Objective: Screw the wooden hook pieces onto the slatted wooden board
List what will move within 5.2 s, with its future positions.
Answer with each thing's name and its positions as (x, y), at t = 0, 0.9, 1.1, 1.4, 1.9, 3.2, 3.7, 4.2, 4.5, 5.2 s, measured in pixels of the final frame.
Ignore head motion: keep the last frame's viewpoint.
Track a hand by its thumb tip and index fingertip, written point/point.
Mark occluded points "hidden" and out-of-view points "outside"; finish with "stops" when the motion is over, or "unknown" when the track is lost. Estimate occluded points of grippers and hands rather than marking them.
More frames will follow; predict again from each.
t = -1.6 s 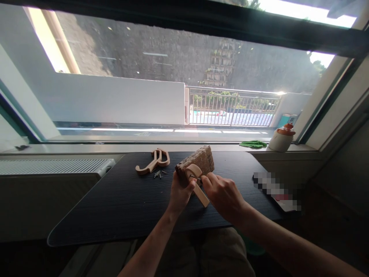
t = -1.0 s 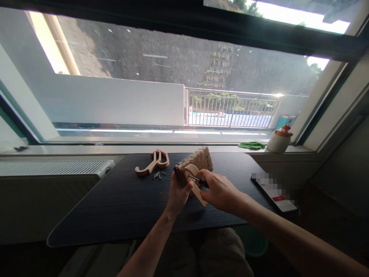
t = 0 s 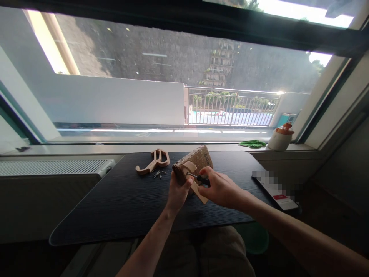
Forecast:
slatted wooden board: (196, 161) (196, 162) (196, 160) (196, 161) (197, 168) (205, 176) (205, 172) (205, 171) (204, 172) (202, 169)
wooden hook piece: (193, 182) (194, 183) (194, 183) (194, 183) (191, 182) (193, 189) (194, 188) (193, 187) (194, 189) (197, 191)
black-handled screwdriver: (200, 179) (201, 179) (200, 178) (199, 178) (212, 172) (195, 162) (198, 179) (197, 180) (205, 182) (205, 182)
left hand: (192, 179)/(185, 171) (193, 179)/(185, 171) (193, 179)/(185, 170) (193, 179)/(185, 171) (190, 177)/(185, 170) (179, 171)/(188, 171) (181, 173)/(187, 172) (181, 170)/(188, 170) (182, 172)/(191, 170) (194, 181)/(189, 171)
right hand: (199, 183)/(201, 178) (200, 182)/(203, 179) (206, 181)/(204, 179) (203, 180)/(203, 181) (210, 174)/(211, 177) (191, 167)/(188, 166) (191, 189)/(198, 183) (191, 188)/(196, 180) (205, 185)/(204, 179) (206, 185)/(204, 180)

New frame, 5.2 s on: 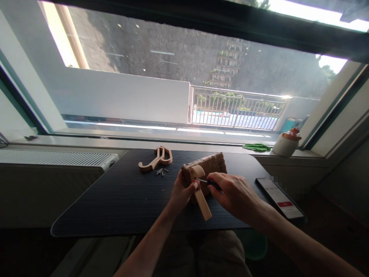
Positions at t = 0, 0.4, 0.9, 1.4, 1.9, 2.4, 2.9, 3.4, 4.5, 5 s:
slatted wooden board: (206, 170) (207, 170) (203, 158) stops
wooden hook piece: (199, 192) (200, 192) (198, 177) (199, 174) (200, 179) stops
black-handled screwdriver: (210, 183) (209, 183) (207, 176) stops
left hand: (198, 182)/(193, 171) (198, 182)/(193, 171) (197, 171)/(191, 161) (199, 174)/(193, 167) stops
right hand: (211, 186)/(208, 181) (210, 186)/(207, 181) (205, 176)/(205, 175) (205, 179)/(206, 181) (211, 181)/(208, 173) (210, 176)/(209, 182) (210, 180)/(210, 183) (209, 175)/(210, 183) (208, 175)/(209, 183) (210, 180)/(210, 182)

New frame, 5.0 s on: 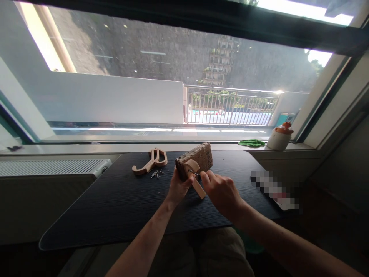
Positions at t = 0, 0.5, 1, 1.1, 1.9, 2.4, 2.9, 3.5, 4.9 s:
slatted wooden board: (197, 159) (196, 160) (197, 159) (197, 159) (197, 159) (197, 159) (201, 168) (201, 167) (211, 181)
black-handled screwdriver: (199, 176) (201, 177) (201, 178) (202, 177) (205, 176) (206, 176) (213, 175) (201, 166) (193, 157)
left hand: (194, 176)/(187, 167) (194, 175)/(188, 167) (194, 176)/(188, 167) (194, 176)/(188, 167) (194, 175)/(188, 166) (194, 175)/(187, 166) (192, 174)/(190, 168) (192, 175)/(190, 167) (196, 166)/(197, 163)
right hand: (203, 180)/(204, 181) (201, 179)/(205, 180) (210, 186)/(203, 174) (212, 186)/(205, 177) (209, 183)/(208, 173) (208, 180)/(210, 178) (213, 175)/(211, 172) (202, 170)/(199, 164) (194, 154)/(193, 155)

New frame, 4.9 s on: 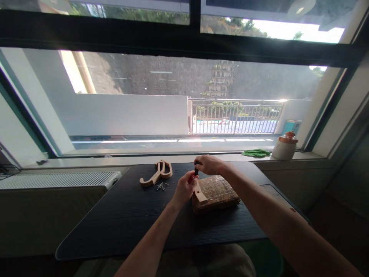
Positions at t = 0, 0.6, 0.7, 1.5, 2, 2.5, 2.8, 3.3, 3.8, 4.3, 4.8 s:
left hand: (199, 178)/(200, 176) (202, 173)/(202, 174) (202, 176)/(201, 175) (198, 179)/(196, 176) (198, 186)/(198, 183) (198, 185)/(198, 184) (197, 180)/(199, 183) stops
right hand: (197, 167)/(196, 168) (197, 166)/(196, 166) (197, 165)/(197, 166) (193, 164)/(194, 165) (195, 164)/(194, 165) (188, 165)/(196, 165) (188, 165)/(194, 165) (190, 165)/(194, 166) (193, 164)/(193, 165) (190, 167)/(193, 164) (190, 165)/(194, 166)

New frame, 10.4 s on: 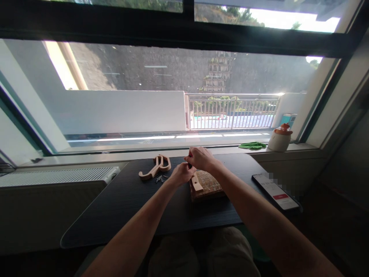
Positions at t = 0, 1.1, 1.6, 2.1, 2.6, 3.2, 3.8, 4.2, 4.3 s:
left hand: (195, 169)/(193, 175) (196, 168)/(196, 173) (195, 168)/(195, 175) (196, 168)/(195, 175) (198, 169)/(196, 175) (198, 166)/(195, 170) (197, 170)/(193, 167) (193, 176)/(190, 177) (193, 177)/(190, 177)

